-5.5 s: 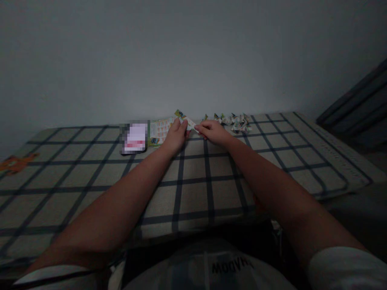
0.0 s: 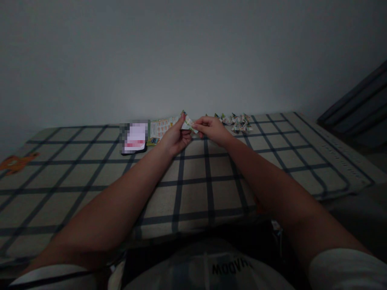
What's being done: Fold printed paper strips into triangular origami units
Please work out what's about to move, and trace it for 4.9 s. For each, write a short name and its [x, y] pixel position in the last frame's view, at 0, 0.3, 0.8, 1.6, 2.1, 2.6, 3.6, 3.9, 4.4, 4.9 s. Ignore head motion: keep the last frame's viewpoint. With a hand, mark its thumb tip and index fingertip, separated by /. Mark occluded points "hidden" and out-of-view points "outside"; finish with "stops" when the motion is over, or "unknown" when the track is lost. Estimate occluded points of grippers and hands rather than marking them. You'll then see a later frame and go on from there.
partly folded printed paper piece: [189, 123] [189, 124] [189, 124] [200, 136] [195, 129] [193, 127] [195, 120] [194, 121] [193, 126] [193, 129]
left hand: [186, 111]/[188, 120] [186, 111]/[189, 121] [187, 110]/[188, 121] [204, 129]/[193, 140] [197, 121]/[193, 132] [191, 119]/[190, 130] [200, 130]/[195, 116] [197, 129]/[191, 112] [187, 128]/[187, 113] [191, 119]/[188, 116]
right hand: [190, 125]/[194, 129] [189, 126]/[196, 130] [190, 130]/[195, 130] [194, 118]/[203, 129] [193, 116]/[199, 127] [193, 123]/[195, 127] [195, 125]/[197, 120] [195, 126]/[196, 122] [197, 128]/[194, 121] [199, 129]/[194, 128]

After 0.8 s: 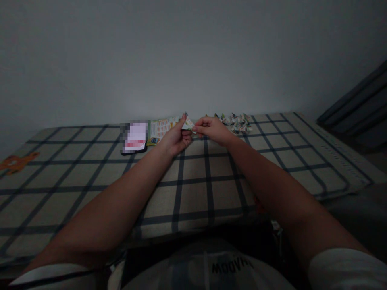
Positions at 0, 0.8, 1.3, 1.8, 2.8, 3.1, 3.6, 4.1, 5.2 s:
partly folded printed paper piece: [189, 124] [200, 136] [195, 129] [193, 127] [195, 120] [194, 121] [193, 126] [193, 129] [196, 129]
left hand: [187, 110]/[188, 121] [204, 129]/[193, 140] [197, 121]/[193, 132] [191, 119]/[190, 130] [200, 130]/[195, 116] [197, 130]/[191, 112] [187, 128]/[187, 113] [191, 119]/[188, 116] [195, 121]/[194, 121]
right hand: [190, 130]/[195, 130] [194, 118]/[203, 129] [193, 116]/[199, 127] [193, 123]/[194, 127] [195, 125]/[197, 121] [194, 126]/[196, 122] [197, 129]/[194, 122] [199, 129]/[194, 128] [193, 123]/[196, 126]

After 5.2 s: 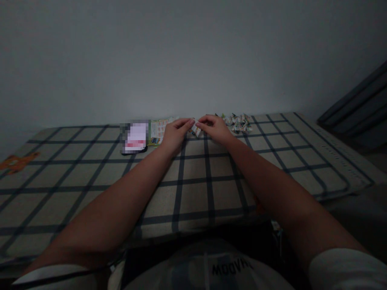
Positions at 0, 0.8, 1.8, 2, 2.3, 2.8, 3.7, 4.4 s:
left hand: [195, 121]/[194, 121] [194, 118]/[192, 124] [191, 117]/[190, 116] [184, 113]/[191, 121] [193, 121]/[192, 118] [197, 125]/[196, 121] [195, 127]/[198, 125] [196, 123]/[193, 114]
right hand: [193, 123]/[197, 126] [192, 126]/[198, 128] [196, 121]/[198, 122] [197, 125]/[196, 123] [198, 131]/[194, 128] [195, 122]/[199, 122] [197, 125]/[201, 125] [199, 121]/[195, 119]

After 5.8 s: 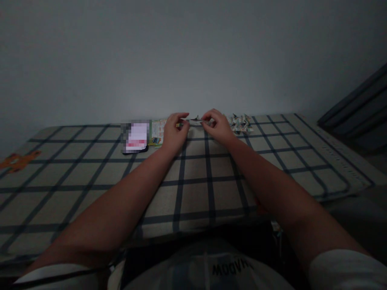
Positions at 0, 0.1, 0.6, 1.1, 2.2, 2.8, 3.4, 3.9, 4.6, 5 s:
partly folded printed paper piece: [195, 121] [196, 122] [197, 125] [194, 129] [198, 122] [199, 130] [196, 127] [197, 123] [199, 132] [198, 131]
left hand: [189, 123]/[189, 116] [191, 123]/[192, 120] [194, 123]/[195, 123] [191, 123]/[192, 125] [196, 125]/[196, 122] [199, 125]/[198, 126] [199, 123]/[197, 125] [196, 121]/[195, 124] [202, 128]/[201, 128] [199, 127]/[199, 125]
right hand: [200, 123]/[201, 122] [202, 125]/[200, 123] [202, 125]/[194, 124] [199, 128]/[191, 128] [197, 123]/[197, 122] [197, 121]/[199, 123] [196, 123]/[198, 124] [198, 121]/[197, 120] [196, 125]/[198, 124] [197, 126]/[198, 126]

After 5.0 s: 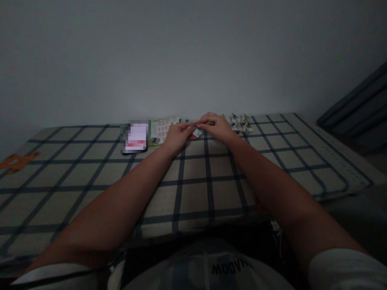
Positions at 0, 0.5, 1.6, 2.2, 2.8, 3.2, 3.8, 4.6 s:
partly folded printed paper piece: [198, 131] [200, 129] [201, 129] [194, 123] [193, 129] [197, 132] [193, 123] [202, 130]
left hand: [199, 127]/[199, 125] [203, 128]/[202, 127] [204, 136]/[199, 139] [191, 120]/[191, 118] [195, 126]/[193, 119] [196, 122]/[198, 124] [191, 124]/[192, 113] [198, 129]/[201, 121]
right hand: [196, 126]/[197, 126] [197, 117]/[202, 125] [195, 119]/[203, 125] [195, 124]/[197, 125] [192, 133]/[197, 135] [194, 126]/[199, 130] [194, 128]/[196, 128] [198, 119]/[204, 125]

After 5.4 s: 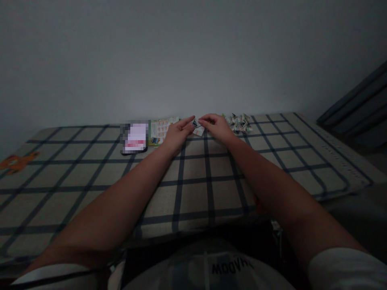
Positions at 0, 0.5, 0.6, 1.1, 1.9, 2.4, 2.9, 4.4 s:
left hand: [195, 126]/[195, 118] [196, 127]/[195, 127] [196, 128]/[195, 129] [195, 125]/[195, 125] [198, 127]/[196, 129] [201, 128]/[199, 131] [199, 125]/[196, 129] [195, 126]/[195, 129]
right hand: [196, 121]/[198, 123] [196, 125]/[196, 127] [195, 127]/[196, 128] [199, 120]/[201, 125] [199, 122]/[200, 126] [202, 121]/[205, 124] [198, 121]/[200, 124] [196, 129]/[201, 133]

